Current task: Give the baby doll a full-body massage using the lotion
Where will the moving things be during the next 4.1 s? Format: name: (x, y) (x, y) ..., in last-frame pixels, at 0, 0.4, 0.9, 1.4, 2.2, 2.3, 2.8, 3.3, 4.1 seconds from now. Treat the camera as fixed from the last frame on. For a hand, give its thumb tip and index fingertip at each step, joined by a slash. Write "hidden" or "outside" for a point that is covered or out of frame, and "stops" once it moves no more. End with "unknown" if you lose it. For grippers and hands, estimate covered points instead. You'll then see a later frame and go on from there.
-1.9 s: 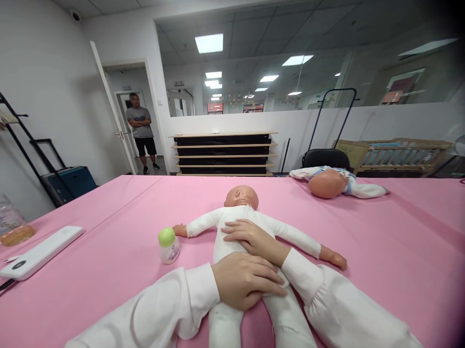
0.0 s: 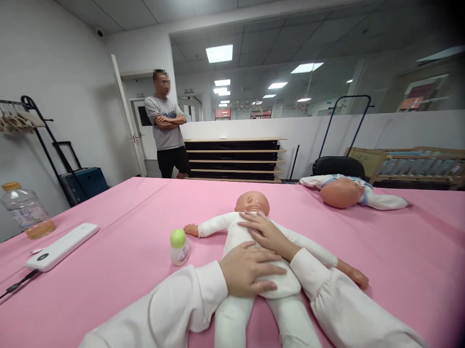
left hand: (277, 287)/(286, 273) (268, 280)/(268, 278) (269, 273)/(277, 259) (246, 232)/(253, 225) (232, 232)/(237, 223) (231, 232)/(236, 223) (254, 228)/(260, 219) (217, 215)/(217, 207) (232, 226)/(237, 213)
right hand: (250, 230)/(237, 224) (262, 235)/(249, 234) (254, 227)/(244, 220) (269, 238)/(260, 227) (275, 236)/(270, 223) (274, 236)/(268, 222) (263, 236)/(257, 221) (286, 230)/(288, 217) (273, 236)/(268, 217)

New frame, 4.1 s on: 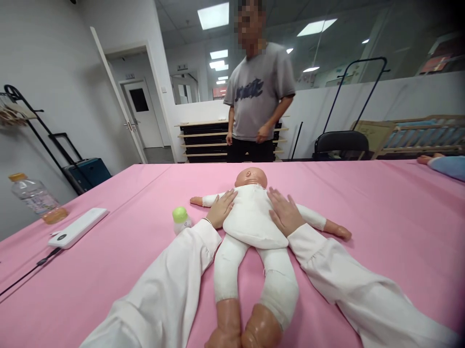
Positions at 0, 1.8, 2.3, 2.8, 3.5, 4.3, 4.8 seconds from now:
left hand: (233, 202)/(237, 190) (240, 298)/(255, 281) (242, 315)/(260, 297) unknown
right hand: (271, 208)/(267, 192) (269, 305)/(252, 285) (272, 320)/(253, 296) unknown

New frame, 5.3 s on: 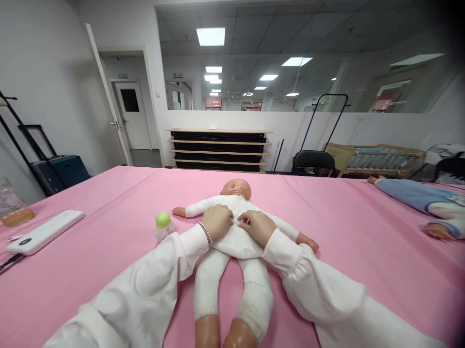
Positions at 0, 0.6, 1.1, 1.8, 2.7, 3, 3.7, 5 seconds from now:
left hand: (231, 221)/(232, 220) (226, 234)/(225, 235) (233, 222)/(229, 220) (225, 217)/(220, 217) (229, 207)/(231, 207) (229, 202)/(232, 197) (229, 214)/(222, 219) (221, 222)/(220, 224)
right hand: (239, 225)/(238, 222) (247, 242)/(245, 238) (249, 232)/(246, 230) (252, 222)/(254, 222) (241, 209)/(239, 205) (240, 205)/(239, 197) (239, 211)/(237, 208) (239, 231)/(240, 225)

